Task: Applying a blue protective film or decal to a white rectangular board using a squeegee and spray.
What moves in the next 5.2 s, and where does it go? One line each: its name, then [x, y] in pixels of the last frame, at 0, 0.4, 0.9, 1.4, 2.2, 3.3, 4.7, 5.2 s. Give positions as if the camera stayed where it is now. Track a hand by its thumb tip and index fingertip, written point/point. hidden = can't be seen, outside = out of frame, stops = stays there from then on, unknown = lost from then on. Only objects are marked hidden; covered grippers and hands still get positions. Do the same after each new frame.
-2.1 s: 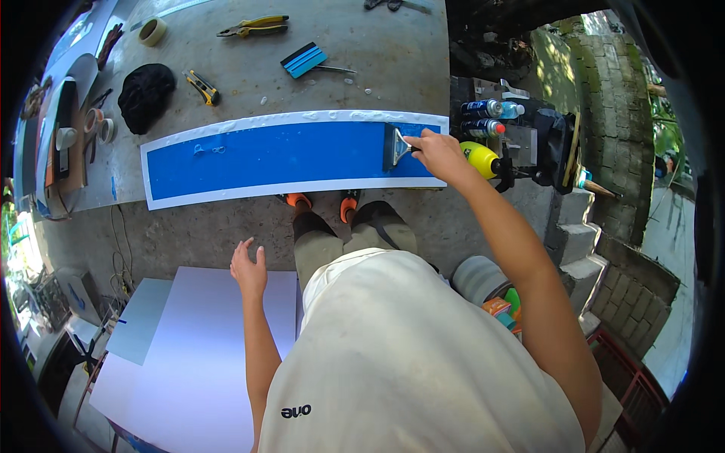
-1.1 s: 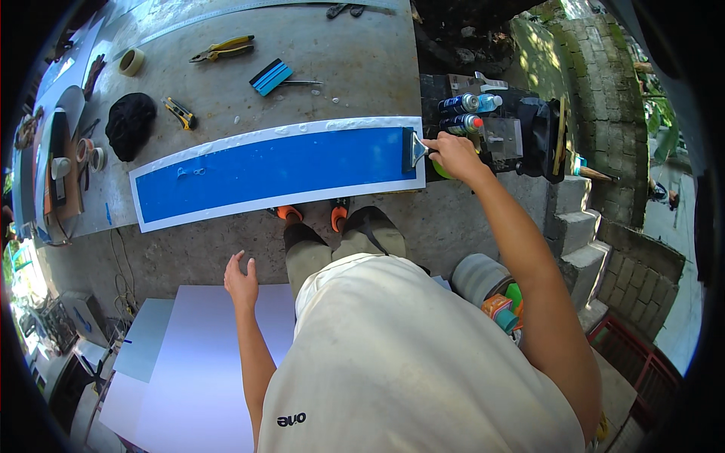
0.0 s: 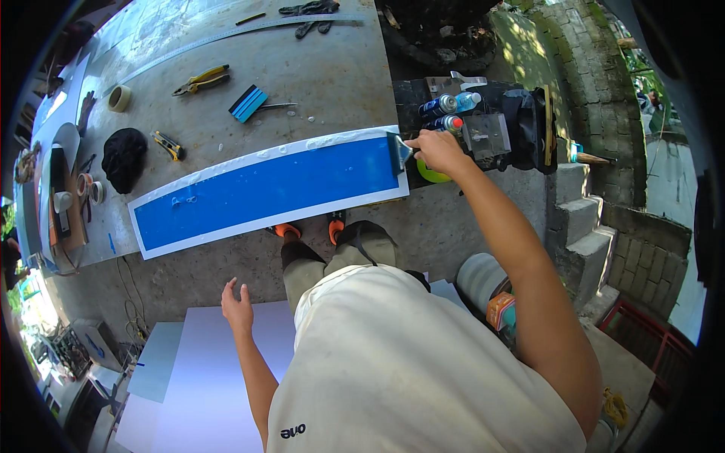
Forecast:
metal squeegee with dark rubber blade and black handle: [402, 152] [319, 158] [409, 149] [323, 180] [364, 147] [230, 210] [196, 201] [173, 208]
left hand: [243, 287]/[233, 280] [248, 279]/[239, 272] [249, 284]/[241, 280] [246, 285]/[239, 278] [243, 304]/[237, 299] [226, 249]/[227, 235] [193, 203]/[186, 201] [168, 212]/[164, 211]
right hand: [417, 157]/[407, 145] [334, 167]/[328, 160] [418, 151]/[419, 155] [340, 182]/[337, 180] [382, 151]/[372, 139] [244, 251]/[248, 215] [320, 297]/[320, 294] [301, 301]/[301, 297]

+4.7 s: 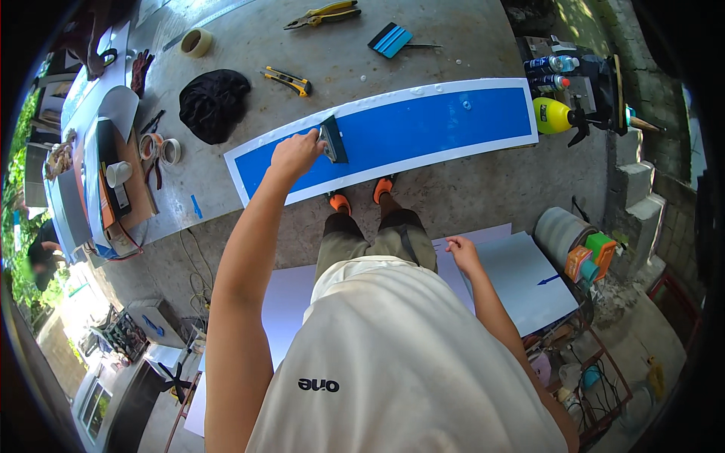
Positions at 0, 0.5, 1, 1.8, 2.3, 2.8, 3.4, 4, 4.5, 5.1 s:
metal squeegee with dark rubber blade and black handle: [327, 142] [299, 150] [283, 174] [320, 151] [286, 162] [273, 169] [262, 170] [260, 169] [237, 183] [274, 159]
left hand: [324, 144]/[311, 143] [294, 154]/[283, 156] [278, 179]/[270, 182] [316, 153]/[307, 155] [280, 164]/[273, 168] [268, 170]/[264, 174] [257, 169]/[252, 173] [255, 166]/[250, 170] [230, 181]/[228, 184] [267, 158]/[263, 163]
right hand: [450, 242]/[447, 240] [436, 246]/[434, 243] [344, 145]/[350, 136] [397, 154]/[401, 152] [411, 189]/[414, 187] [404, 194]/[406, 192] [407, 208]/[410, 206] [405, 207]/[408, 205] [406, 214]/[408, 212] [406, 214]/[409, 211]

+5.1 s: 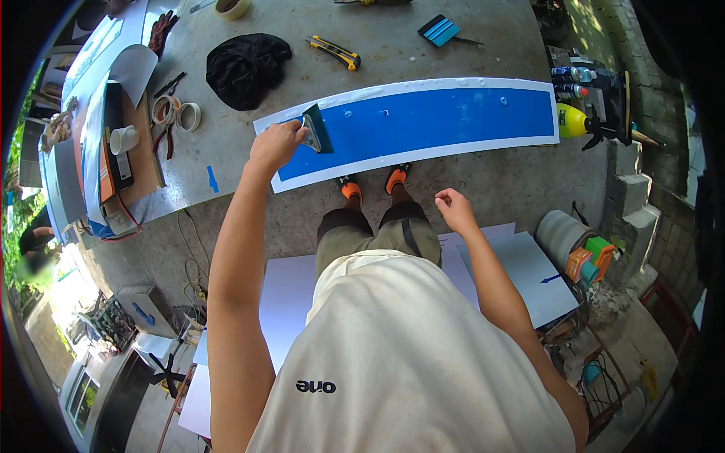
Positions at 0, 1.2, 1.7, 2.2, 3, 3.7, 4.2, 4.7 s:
metal squeegee with dark rubber blade and black handle: [310, 131] [347, 123] [436, 137] [350, 152] [301, 147] [276, 136] [278, 205] [375, 160]
left hand: [305, 129]/[296, 135] [345, 120]/[332, 122] [434, 134]/[420, 138] [347, 150]/[335, 155] [295, 145]/[287, 148] [267, 135]/[266, 144] [267, 209]/[272, 221] [379, 180]/[385, 176]
right hand: [437, 200]/[439, 198] [450, 213]/[451, 211] [451, 207]/[452, 206] [447, 214]/[448, 211] [431, 210]/[433, 207] [426, 210]/[428, 207] [461, 198]/[461, 196] [410, 201]/[409, 187]

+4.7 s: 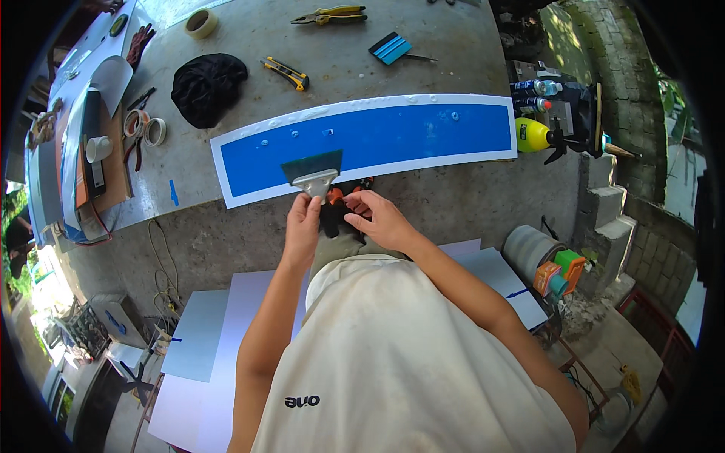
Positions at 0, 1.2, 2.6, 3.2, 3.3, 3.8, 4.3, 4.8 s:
metal squeegee with dark rubber blade and black handle: [315, 178] [397, 177] [461, 135] [480, 160] [488, 150] [501, 130] [446, 145] [392, 125]
left hand: [318, 198]/[325, 194] [332, 190]/[337, 169] [352, 225]/[351, 209] [353, 226]/[351, 213] [355, 226]/[353, 213] [355, 241]/[351, 231] [351, 246]/[347, 231] [369, 184]/[373, 162]
right hand: [349, 218]/[350, 204] [407, 196]/[410, 178] [467, 151]/[467, 138] [488, 169]/[487, 158] [495, 164]/[493, 153] [510, 147]/[507, 136] [458, 168]/[456, 146] [397, 150]/[399, 129]

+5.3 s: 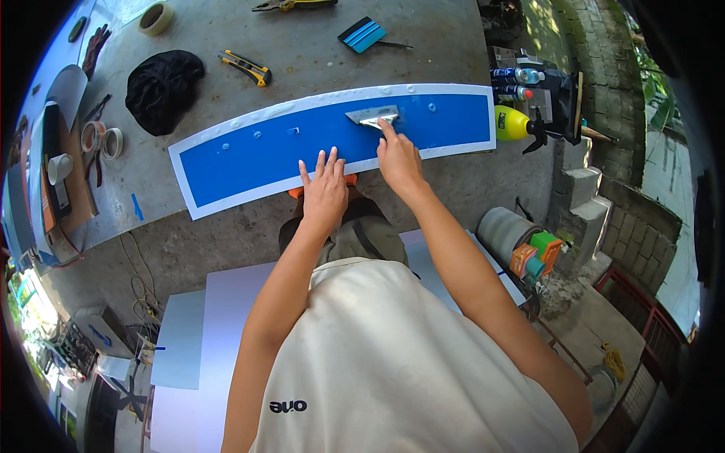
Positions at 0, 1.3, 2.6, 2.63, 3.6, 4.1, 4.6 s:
metal squeegee with dark rubber blade and black handle: [376, 119] [422, 114] [461, 104] [465, 109] [472, 102] [346, 137] [324, 150]
left hand: [340, 182]/[340, 161] [333, 180]/[331, 156] [329, 175]/[324, 154] [329, 175]/[324, 153] [302, 222]/[296, 207] [259, 243]/[253, 230] [208, 259]/[204, 248]
right hand: [383, 143]/[384, 122] [427, 133]/[427, 115] [467, 124]/[466, 109] [470, 129]/[468, 114] [479, 120]/[476, 104] [357, 165]/[354, 142] [333, 177]/[334, 157]

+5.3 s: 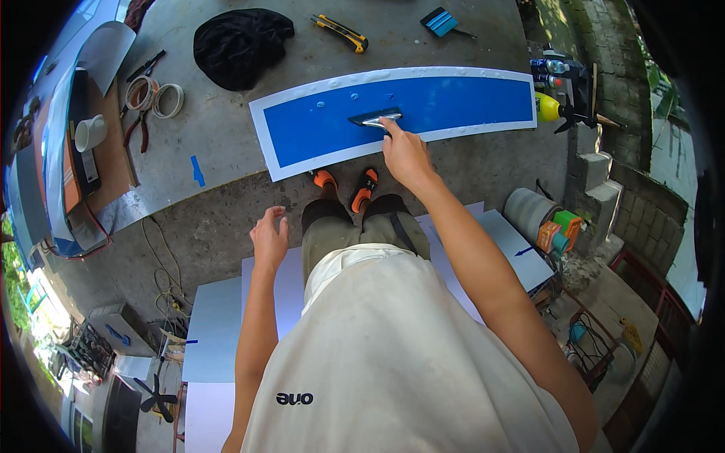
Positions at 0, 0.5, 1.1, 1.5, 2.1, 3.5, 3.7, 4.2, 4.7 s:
metal squeegee with dark rubber blade and black handle: [378, 120] [356, 128] [332, 158] [310, 166] [317, 144] [347, 87] [346, 95] [317, 83] [289, 109]
left hand: [283, 220]/[280, 210] [280, 219]/[277, 209] [280, 221]/[276, 210] [281, 217]/[278, 207] [283, 208]/[280, 198] [347, 162]/[337, 147] stops
right hand: [391, 145]/[388, 126] [364, 153]/[362, 134] [339, 175]/[339, 152] [321, 194]/[319, 162] [335, 174]/[332, 147] [356, 65]/[352, 71] [355, 73]/[351, 80] [323, 71]/[323, 73] [293, 84]/[291, 88]

